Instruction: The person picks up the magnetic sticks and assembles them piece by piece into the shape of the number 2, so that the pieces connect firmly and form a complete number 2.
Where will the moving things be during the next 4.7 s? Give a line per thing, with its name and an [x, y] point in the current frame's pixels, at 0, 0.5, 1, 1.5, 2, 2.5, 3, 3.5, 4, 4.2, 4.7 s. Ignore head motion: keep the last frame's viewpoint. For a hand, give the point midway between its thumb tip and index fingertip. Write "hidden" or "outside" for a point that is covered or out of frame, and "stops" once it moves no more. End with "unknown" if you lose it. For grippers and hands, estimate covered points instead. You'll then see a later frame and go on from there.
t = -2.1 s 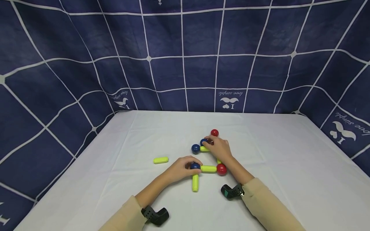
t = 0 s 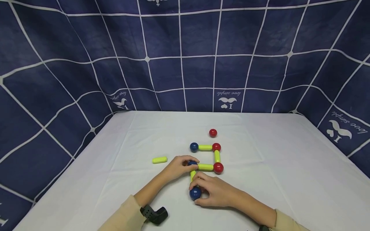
blue magnetic ball: [195, 193] [195, 193] [193, 192] [195, 188] [196, 183] [196, 183] [196, 183] [199, 180] [199, 183] stops
yellow-green magnetic stick: [160, 160] [160, 160] [160, 160] [160, 160] [161, 159] [168, 158] [195, 162] [211, 178] [212, 183] stops
assembly of magnetic sticks and balls: [206, 167] [204, 167] [206, 167] [206, 163] [208, 159] stops
left hand: [196, 166] [196, 166] [196, 165] [193, 160] [161, 163] [164, 163] [193, 168] [209, 182] [210, 188] stops
right hand: [190, 200] [198, 179] [210, 171] [211, 166] [211, 161] [212, 162] [212, 162] [212, 162] [212, 161] [212, 160] [215, 150]

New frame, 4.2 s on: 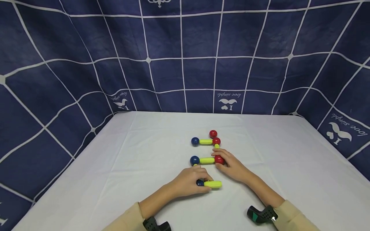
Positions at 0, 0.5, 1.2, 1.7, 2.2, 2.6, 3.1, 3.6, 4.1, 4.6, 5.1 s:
blue magnetic ball: [199, 184] [199, 184] [199, 183] [199, 184] [199, 184] [199, 183] [199, 184] [199, 185] [198, 186] [198, 184] [198, 173]
yellow-green magnetic stick: [213, 184] [213, 185] [213, 184] [213, 185] [213, 185] [213, 185] [213, 185] [213, 186] [213, 186] [213, 184] [211, 174]
red magnetic ball: [213, 134] [213, 134] [213, 135] [215, 134] [218, 143] [225, 165] [228, 182] [227, 185] [227, 186] [227, 185] [224, 173]
assembly of magnetic sticks and balls: [207, 160] [207, 160] [207, 160] [207, 160] [207, 161] [207, 160] [207, 160] [207, 160] [207, 159] [207, 159] [206, 151]
left hand: [211, 190] [211, 190] [211, 190] [212, 190] [212, 190] [212, 190] [212, 190] [211, 191] [199, 184] [198, 186] [199, 175]
right hand: [212, 161] [215, 151] [210, 135] [211, 135] [214, 144] [220, 167] [223, 185] [221, 189] [223, 165] [216, 159] [215, 151]

